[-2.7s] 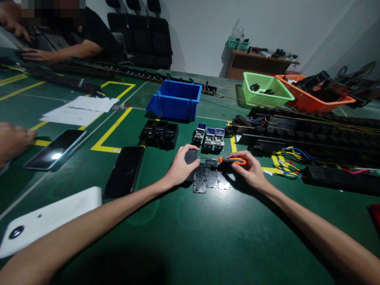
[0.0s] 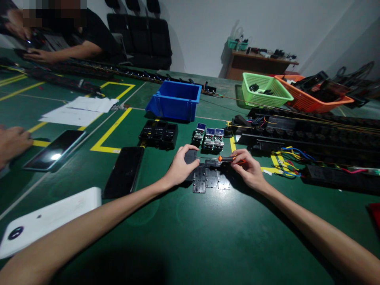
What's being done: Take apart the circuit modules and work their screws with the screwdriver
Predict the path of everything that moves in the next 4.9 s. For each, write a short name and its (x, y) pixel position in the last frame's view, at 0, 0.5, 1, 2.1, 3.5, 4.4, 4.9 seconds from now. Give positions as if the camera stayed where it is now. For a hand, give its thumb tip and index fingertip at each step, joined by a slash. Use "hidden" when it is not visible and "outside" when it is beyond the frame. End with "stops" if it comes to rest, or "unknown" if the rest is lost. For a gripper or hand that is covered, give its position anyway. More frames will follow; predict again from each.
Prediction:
right hand: (233, 164)/(234, 165) (233, 162)/(229, 156) (232, 165)/(232, 158) (231, 166)/(230, 157) (235, 164)/(228, 158) (234, 163)/(234, 160) (232, 168)/(227, 164)

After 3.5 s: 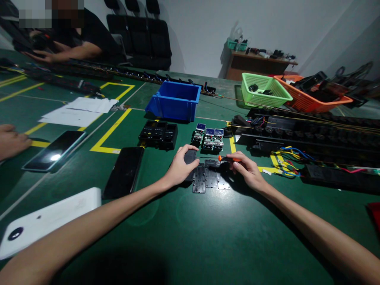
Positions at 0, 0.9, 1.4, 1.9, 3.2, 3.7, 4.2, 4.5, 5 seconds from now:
right hand: (234, 164)/(227, 158) (234, 163)/(233, 160) (231, 168)/(227, 164) (235, 165)/(227, 166) (234, 162)/(232, 156) (235, 162)/(228, 160) (235, 165)/(230, 167) (235, 165)/(231, 168) (239, 159)/(235, 163)

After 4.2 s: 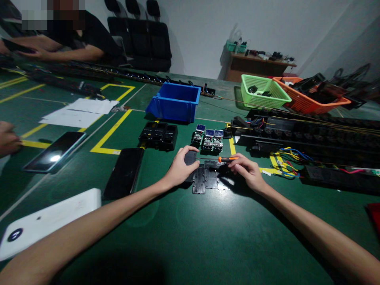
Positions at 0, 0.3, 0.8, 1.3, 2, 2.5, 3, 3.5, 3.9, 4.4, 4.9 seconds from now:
orange and black screwdriver: (225, 159) (226, 159) (230, 156) (230, 157) (223, 160) (209, 175) (223, 157) (223, 157) (234, 151) (232, 156) (229, 157)
black module housing: (190, 165) (190, 165) (190, 165) (189, 166) (198, 183) (208, 194) (213, 176) (209, 173) (189, 155) (189, 160) (192, 159)
left hand: (198, 161)/(199, 153) (198, 162)/(199, 152) (197, 158)/(198, 152) (196, 154)/(198, 150) (201, 200)/(204, 200) (210, 234)/(217, 240) (202, 165)/(199, 152) (216, 178)/(213, 158) (192, 151)/(191, 138) (193, 152)/(189, 137) (196, 153)/(191, 137)
right hand: (235, 166)/(229, 168) (235, 166)/(231, 169) (239, 159)/(235, 163) (238, 160)/(234, 164) (224, 183)/(222, 166) (213, 199)/(206, 183) (224, 175)/(218, 163) (223, 174)/(219, 162) (242, 155)/(236, 152) (240, 157)/(238, 154) (238, 159)/(233, 157)

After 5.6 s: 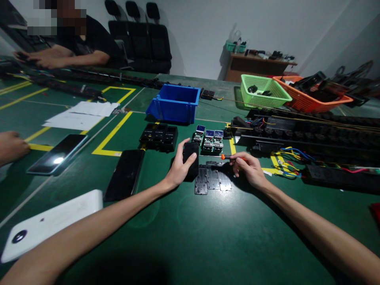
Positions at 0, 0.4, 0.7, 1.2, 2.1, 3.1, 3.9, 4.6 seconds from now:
left hand: (196, 154)/(191, 139) (196, 154)/(190, 140) (195, 154)/(190, 140) (196, 154)/(190, 140) (202, 162)/(190, 141) stops

